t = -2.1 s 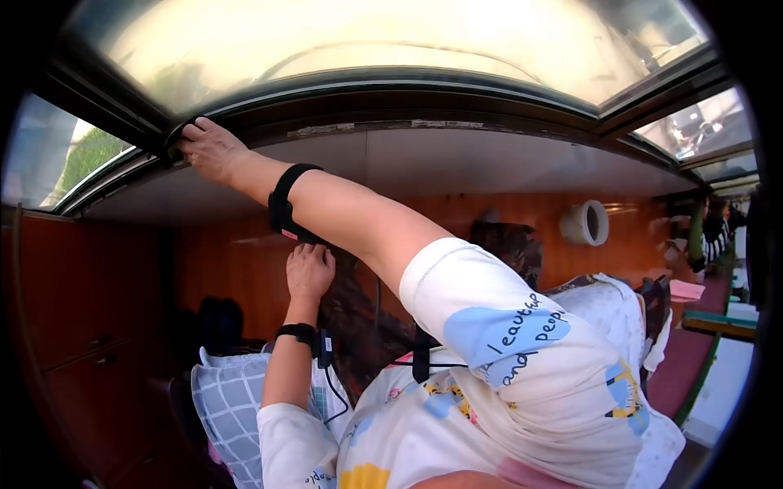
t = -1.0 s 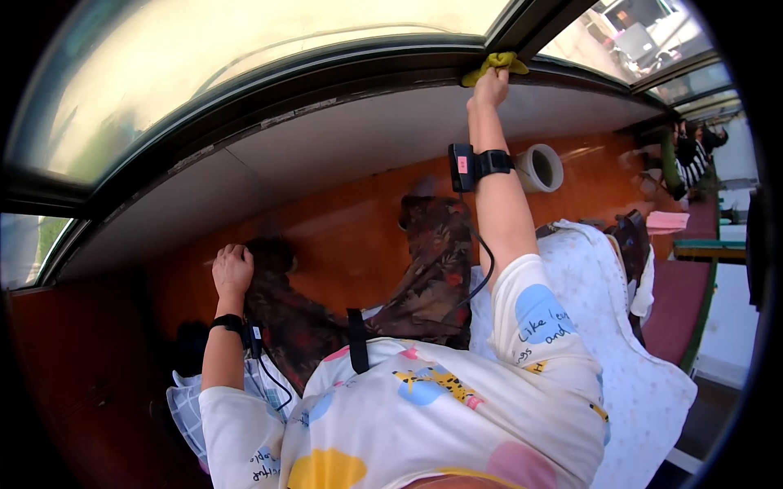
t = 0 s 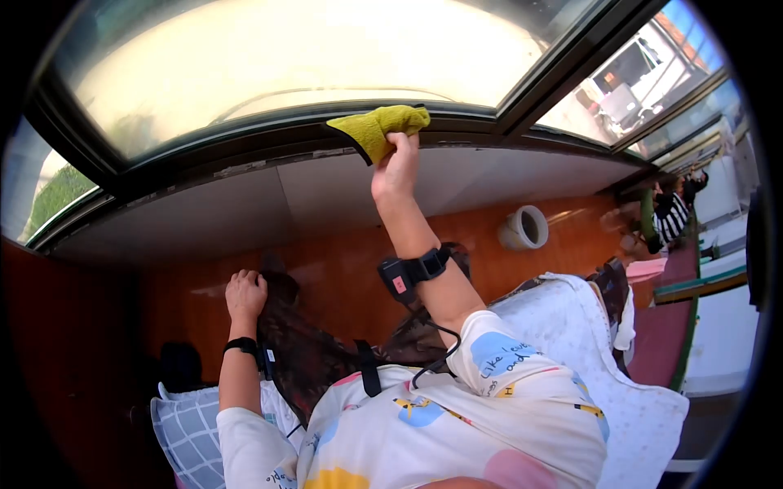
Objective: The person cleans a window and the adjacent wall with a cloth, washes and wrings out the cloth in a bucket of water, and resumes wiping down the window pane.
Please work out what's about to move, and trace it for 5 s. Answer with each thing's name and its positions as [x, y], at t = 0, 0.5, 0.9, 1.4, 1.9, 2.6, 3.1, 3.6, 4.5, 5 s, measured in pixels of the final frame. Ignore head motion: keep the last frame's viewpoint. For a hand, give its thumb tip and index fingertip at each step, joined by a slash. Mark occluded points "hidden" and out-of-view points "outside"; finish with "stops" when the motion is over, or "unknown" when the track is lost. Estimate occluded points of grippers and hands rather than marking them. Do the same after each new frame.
yellow cloth with black trim: [379, 127] [486, 75] outside [408, 70] hidden hidden [117, 137] [312, 107] [203, 118] [488, 122]
left hand: [259, 275]/[256, 276] [266, 273]/[263, 275] [264, 275]/[260, 276] [265, 275]/[261, 279] [262, 279]/[259, 282] [258, 282]/[256, 284] [258, 282]/[256, 285] [260, 285]/[257, 287] [266, 278]/[263, 278] [277, 270]/[272, 270]
right hand: [395, 130]/[402, 110] [458, 76]/[480, 55] unknown

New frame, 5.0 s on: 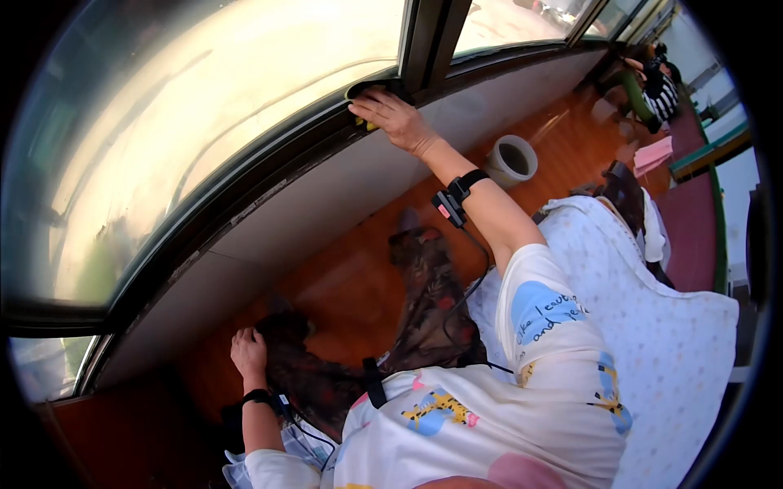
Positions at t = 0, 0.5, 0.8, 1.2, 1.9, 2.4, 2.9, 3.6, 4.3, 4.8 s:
yellow cloth with black trim: [372, 98] [408, 76] [425, 66] [379, 174] [356, 316] [352, 337] [400, 249] [373, 228] [504, 188] [535, 127]

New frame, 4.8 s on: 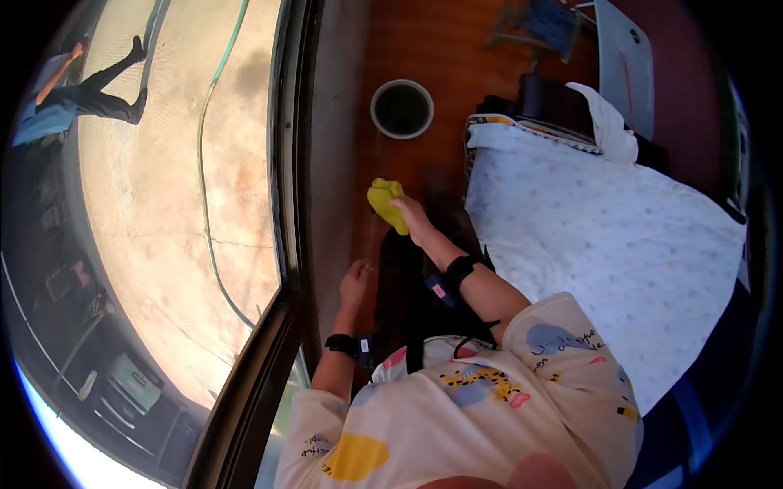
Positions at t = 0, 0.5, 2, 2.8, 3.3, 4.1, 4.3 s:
yellow cloth with black trim: [387, 203] [403, 171] [382, 252] [377, 252] [377, 251] [379, 238] [392, 205]
white plastic bucket: [401, 110] [401, 110] [401, 110] [407, 110] [431, 82] [454, 65] [454, 65]
left hand: [368, 267]/[369, 262] [402, 214]/[398, 208] [383, 256]/[381, 254] [378, 259]/[375, 261] [378, 257]/[372, 258] [382, 241]/[371, 248] [407, 209]/[385, 212]
right hand: [393, 199]/[388, 198] [400, 160]/[398, 149] [434, 128]/[435, 128] [426, 126]/[424, 126] [447, 102]/[444, 99] [406, 101]/[395, 101] [399, 178]/[378, 175]

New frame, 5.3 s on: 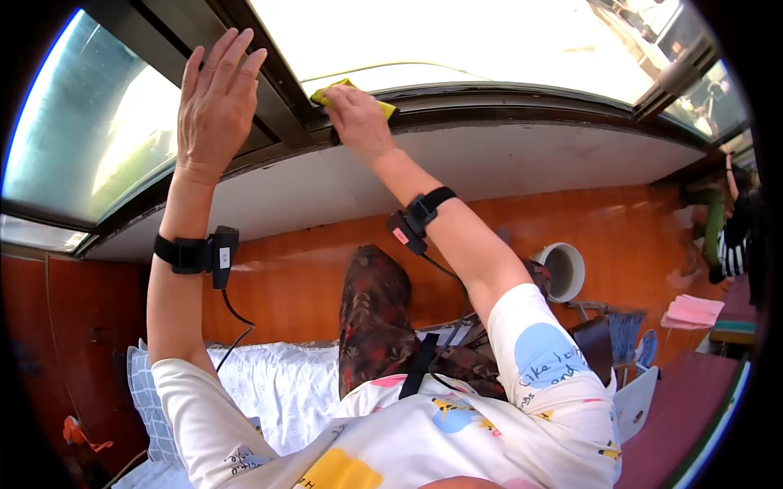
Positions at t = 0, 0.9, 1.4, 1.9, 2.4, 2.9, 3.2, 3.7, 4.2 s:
yellow cloth with black trim: [355, 101] [610, 111] [603, 97] [567, 95] [611, 129] [605, 240] [589, 204] [530, 150] [578, 152]
left hand: [251, 78]/[263, 49] [207, 36]/[219, 8] [207, 36]/[219, 8] [224, 21]/outside [233, 20]/outside [223, 22]/outside [194, 39]/[201, 22] [200, 27]/[212, 6] [198, 29]/[212, 5]
right hand: [334, 112]/[336, 96] [608, 110]/[611, 107] [599, 94]/[606, 97] [547, 94]/[553, 95] [616, 122]/[621, 125] [626, 235]/[620, 230] [608, 215]/[603, 201] [538, 147]/[537, 147] [576, 141]/[580, 148]

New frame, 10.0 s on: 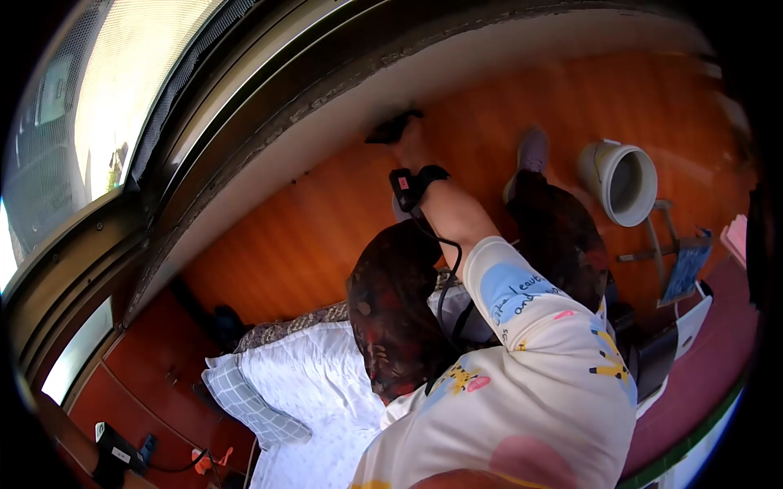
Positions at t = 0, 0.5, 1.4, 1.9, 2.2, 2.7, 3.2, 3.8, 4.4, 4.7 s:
yellow cloth with black trim: [391, 127] [453, 101] [517, 70] [522, 64] [564, 58] [614, 54] [621, 58] [632, 46] [624, 52] [659, 52]
right hand: [400, 112]/[386, 111] [431, 95]/[437, 94] [486, 69]/[518, 60] [518, 61]/[511, 55] [524, 44]/[552, 41] [594, 38]/[607, 41] [614, 44]/[618, 46] [615, 34]/[625, 28] [606, 39]/[623, 31] [643, 41]/[657, 44]

